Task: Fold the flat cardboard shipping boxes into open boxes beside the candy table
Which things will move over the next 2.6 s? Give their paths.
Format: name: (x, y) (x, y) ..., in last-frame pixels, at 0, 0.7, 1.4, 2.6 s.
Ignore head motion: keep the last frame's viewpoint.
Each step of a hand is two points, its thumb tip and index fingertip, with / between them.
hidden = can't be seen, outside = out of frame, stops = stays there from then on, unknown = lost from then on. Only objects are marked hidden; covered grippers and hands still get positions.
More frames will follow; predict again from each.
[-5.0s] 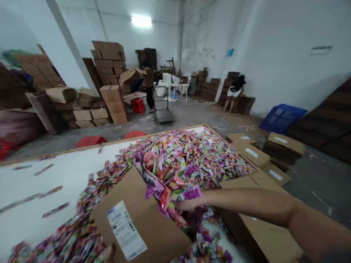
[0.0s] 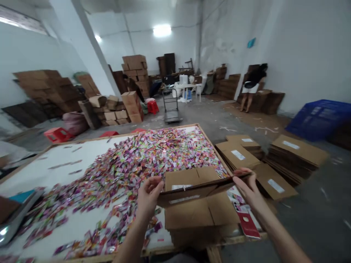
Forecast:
brown cardboard box with shipping label: (200, 190) (220, 181) (209, 182) (203, 189)
left hand: (166, 182)/(161, 181) (181, 191)/(181, 176) (176, 178)/(177, 170) (197, 190)/(187, 178)
right hand: (233, 177)/(240, 171) (243, 169)/(248, 159) (245, 174)/(252, 163) (211, 177)/(214, 156)

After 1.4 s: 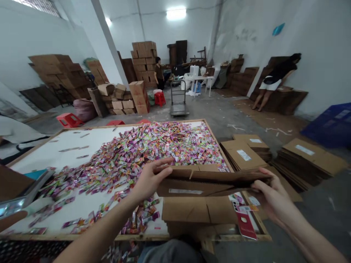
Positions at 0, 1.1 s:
brown cardboard box with shipping label: (211, 183) (204, 188)
left hand: (177, 174)/(178, 165) (197, 188)/(188, 174)
right hand: (252, 177)/(261, 167) (214, 176)/(219, 155)

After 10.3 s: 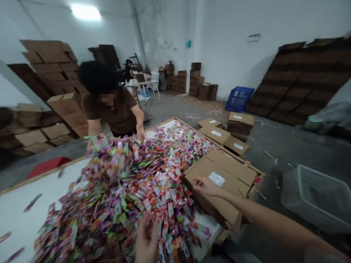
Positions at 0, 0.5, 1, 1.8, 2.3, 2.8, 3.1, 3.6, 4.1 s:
brown cardboard box with shipping label: (222, 183) (221, 184) (249, 170) (276, 168) (258, 170) (257, 172) (256, 174) (245, 176) (255, 176)
left hand: (155, 224)/(150, 218) (206, 200)/(198, 199) (197, 176)/(190, 179) (229, 164)/(211, 154) (261, 172)/(239, 179) (260, 176)/(233, 145) (254, 204)/(235, 170) (259, 194)/(236, 171) (265, 194)/(237, 153)
right hand: (194, 188)/(190, 183) (234, 174)/(233, 168) (255, 147)/(250, 148) (262, 150)/(246, 140) (250, 153)/(240, 143) (248, 165)/(244, 146) (250, 176)/(243, 151) (250, 190)/(233, 173) (257, 187)/(234, 167)

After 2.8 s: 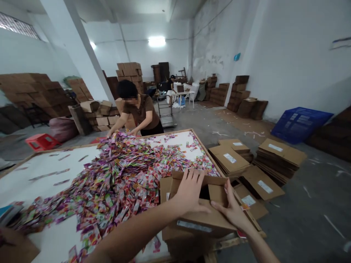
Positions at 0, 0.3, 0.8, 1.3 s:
left hand: (213, 214)/(203, 170) (200, 243)/(199, 197) (209, 235)/(202, 199) (207, 235)/(209, 180)
right hand: (212, 198)/(228, 178) (207, 210)/(214, 181) (212, 229)/(201, 201) (215, 229)/(205, 195)

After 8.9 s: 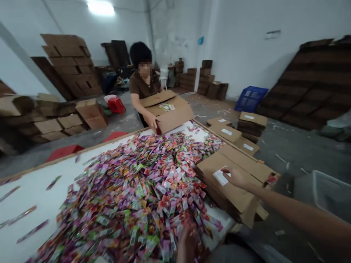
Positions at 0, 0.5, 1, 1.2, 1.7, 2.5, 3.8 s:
brown cardboard box with shipping label: (233, 177) (244, 175) (260, 172) (280, 167) (277, 160) (268, 163) (265, 163)

